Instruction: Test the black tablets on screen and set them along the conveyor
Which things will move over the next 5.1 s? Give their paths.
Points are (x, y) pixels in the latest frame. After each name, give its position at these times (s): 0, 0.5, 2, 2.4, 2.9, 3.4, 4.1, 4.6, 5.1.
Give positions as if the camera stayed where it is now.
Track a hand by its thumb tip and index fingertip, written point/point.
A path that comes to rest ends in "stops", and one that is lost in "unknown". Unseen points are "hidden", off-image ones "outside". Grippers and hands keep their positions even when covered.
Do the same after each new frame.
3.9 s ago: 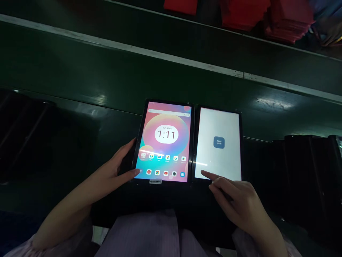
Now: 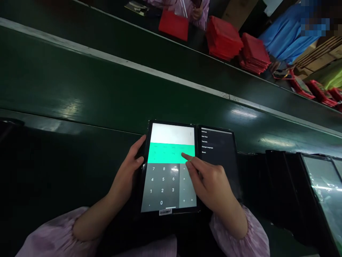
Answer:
left hand: (146, 151)/(145, 136) (154, 163)/(145, 136) (152, 136)/(150, 122) (156, 134)/(152, 117) (152, 132)/(152, 117) (147, 130)/(152, 116) (151, 129)/(153, 117) (155, 130)/(153, 118) (153, 130)/(153, 117)
right hand: (191, 159)/(182, 157) (173, 177)/(162, 172) (230, 144)/(227, 157) (237, 145)/(233, 159) (214, 152)/(205, 159) (224, 148)/(221, 162) (223, 141)/(220, 151) (226, 142)/(228, 156) (222, 145)/(225, 161)

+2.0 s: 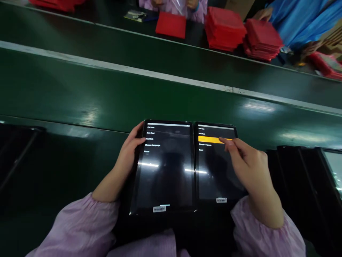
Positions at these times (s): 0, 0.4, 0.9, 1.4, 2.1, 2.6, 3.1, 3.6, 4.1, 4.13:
right hand: (226, 139)/(224, 154) (233, 141)/(230, 156) (208, 149)/(201, 157) (218, 144)/(217, 159) (219, 137)/(217, 148) (221, 138)/(225, 153) (216, 141)/(222, 159) stops

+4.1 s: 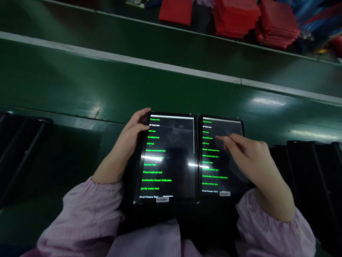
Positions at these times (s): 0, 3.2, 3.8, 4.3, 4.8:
black tablet: (168, 157) outside hidden hidden hidden

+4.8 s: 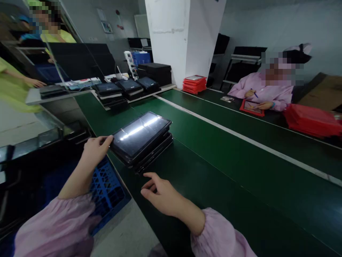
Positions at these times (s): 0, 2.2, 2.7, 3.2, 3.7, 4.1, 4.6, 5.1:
black tablet: hidden (212, 200) (215, 204) (218, 205) (215, 202) (227, 211) (224, 209) (218, 207)
black tablet: (140, 133) outside outside outside outside outside outside (297, 255)
left hand: (112, 134)/(113, 140) (220, 200)/(214, 176) (236, 183)/(235, 173) (233, 178)/(232, 169) (207, 182)/(203, 172) (221, 196)/(213, 177) (218, 187)/(209, 179) (210, 211)/(199, 189)
right hand: (138, 194)/(139, 175) outside/(325, 253) outside/(324, 249) outside/(340, 249) unknown

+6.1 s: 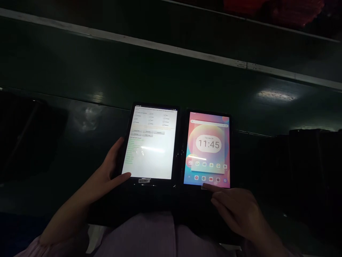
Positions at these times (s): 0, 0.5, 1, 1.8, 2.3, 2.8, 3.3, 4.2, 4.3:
left hand: (132, 167)/(121, 138) (129, 167)/(122, 139) (127, 166)/(121, 138) (128, 143)/(123, 129) unknown
right hand: (216, 194)/(211, 204) (197, 190)/(192, 198) (200, 190)/(195, 199) (229, 156)/(218, 151) (233, 147)/(221, 144) (229, 152)/(216, 148) (200, 160)/(189, 154) (230, 146)/(218, 148) (223, 147)/(213, 143)

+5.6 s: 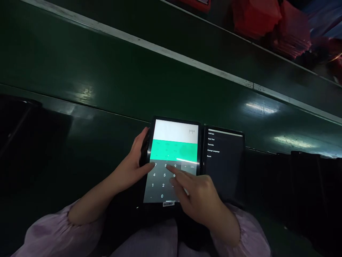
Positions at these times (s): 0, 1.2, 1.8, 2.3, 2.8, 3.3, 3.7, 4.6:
left hand: (156, 158)/(147, 126) (152, 146)/(152, 126) (154, 134)/(154, 121) (154, 132)/(153, 120) (154, 133)/(153, 120) (153, 135)/(153, 121) (154, 137)/(153, 121) (154, 132)/(152, 120)
right hand: (176, 174)/(166, 172) (229, 153)/(216, 161) (203, 175)/(191, 172) (202, 170)/(190, 169) (196, 159)/(187, 158) (227, 154)/(215, 158) (231, 152)/(220, 162) (243, 161)/(229, 166)

